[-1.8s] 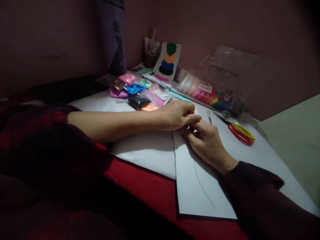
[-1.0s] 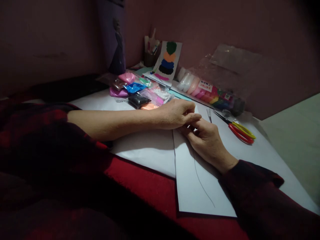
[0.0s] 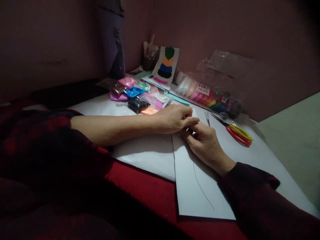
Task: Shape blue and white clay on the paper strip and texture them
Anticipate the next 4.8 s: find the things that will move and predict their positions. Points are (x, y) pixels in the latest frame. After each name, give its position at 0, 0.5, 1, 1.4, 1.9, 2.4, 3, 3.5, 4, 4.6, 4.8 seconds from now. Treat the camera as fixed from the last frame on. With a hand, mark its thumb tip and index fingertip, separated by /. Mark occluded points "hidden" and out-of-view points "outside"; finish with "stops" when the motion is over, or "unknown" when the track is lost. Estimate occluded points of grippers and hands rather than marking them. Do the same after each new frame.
left hand: (197, 120)/(187, 125) (199, 120)/(186, 125) (189, 118)/(182, 124) (192, 118)/(182, 125) (191, 119)/(183, 126) (190, 119)/(183, 126) (191, 114)/(178, 122) (186, 109)/(182, 117) (183, 112)/(180, 119) (182, 111)/(180, 118) (182, 108)/(179, 116)
right hand: (182, 130)/(181, 132) (183, 130)/(181, 132) (181, 131)/(181, 134) (181, 131)/(180, 136) (181, 131)/(181, 136) (181, 131)/(179, 134) (182, 129)/(180, 133) (184, 125)/(182, 130) (180, 132)/(179, 130) (179, 129)/(180, 129) (185, 122)/(183, 123)

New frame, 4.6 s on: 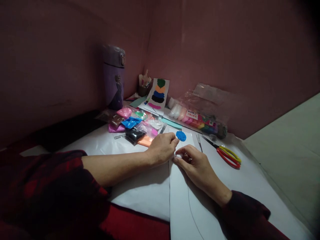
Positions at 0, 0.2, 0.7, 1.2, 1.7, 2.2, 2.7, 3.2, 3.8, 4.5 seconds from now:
right hand: (175, 157)/(176, 157) (180, 151)/(179, 151) (180, 159)/(175, 161) (182, 162)/(174, 162) (183, 164)/(175, 166) (185, 165)/(177, 168) (184, 164)/(175, 165) (184, 163)/(177, 164) stops

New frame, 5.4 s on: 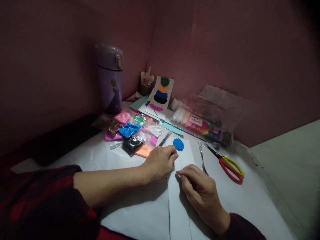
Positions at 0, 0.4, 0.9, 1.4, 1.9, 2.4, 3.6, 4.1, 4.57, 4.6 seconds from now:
small piece of white clay: hidden hidden hidden (180, 174) (184, 170) (185, 162) (187, 161) stops
left hand: (176, 155)/(175, 161) (176, 155)/(176, 161) (175, 154)/(176, 161) (176, 154)/(176, 161) (181, 157)/(181, 163) (194, 163)/(186, 160) (191, 162)/(191, 165) (188, 162)/(187, 163) stops
right hand: (182, 176)/(177, 179) (182, 174)/(176, 177) (182, 172)/(178, 176) (185, 171)/(181, 178) (192, 173)/(184, 169) (190, 173)/(184, 164) (197, 166)/(191, 165) (193, 162)/(190, 168) (192, 164)/(187, 164) (193, 164)/(188, 164)

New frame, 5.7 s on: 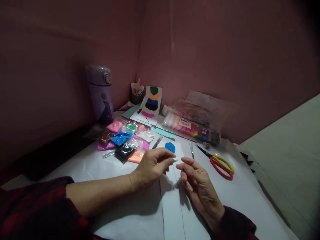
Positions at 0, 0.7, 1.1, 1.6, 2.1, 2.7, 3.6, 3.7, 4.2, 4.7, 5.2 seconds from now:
small piece of white clay: (175, 159) (176, 158) (179, 163) (176, 157) (178, 166) (173, 153) (169, 155) (168, 154) (177, 166) (176, 168) (174, 170)
left hand: (177, 162)/(178, 163) (173, 158)/(177, 159) (174, 162)/(179, 166) (173, 157)/(177, 158) (176, 164)/(179, 167) (174, 152)/(171, 155) (169, 156)/(170, 154) (170, 155)/(170, 155) (176, 166)/(177, 167) (177, 166)/(178, 170) (170, 169)/(175, 173)
right hand: (183, 164)/(183, 160) (185, 162)/(183, 157) (184, 163)/(179, 156) (185, 162)/(179, 155) (177, 172)/(169, 168) (188, 162)/(178, 162) (174, 180)/(176, 187) (185, 166)/(183, 171) (183, 162)/(179, 165) (180, 164)/(176, 168) (176, 168)/(176, 173)

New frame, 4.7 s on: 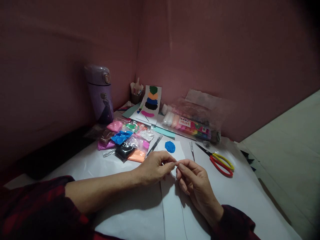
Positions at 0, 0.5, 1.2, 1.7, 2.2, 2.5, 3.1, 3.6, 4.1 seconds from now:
small piece of white clay: (175, 166) (174, 168) (171, 163) (173, 160) (174, 159) (173, 158) stops
left hand: (177, 164)/(177, 168) (169, 167)/(175, 171) (164, 159)/(167, 163) (174, 156)/(176, 157) (181, 161)/(176, 162) (179, 159)/(175, 160) (179, 159)/(175, 157) (179, 161)/(173, 161) (176, 158)/(172, 157)
right hand: (179, 162)/(176, 166) (176, 166)/(176, 171) (179, 169)/(172, 162) (185, 161)/(176, 161) (184, 159)/(174, 158) (187, 159)/(178, 155) (192, 154)/(179, 156) (196, 153)/(182, 156) (195, 155)/(179, 155)

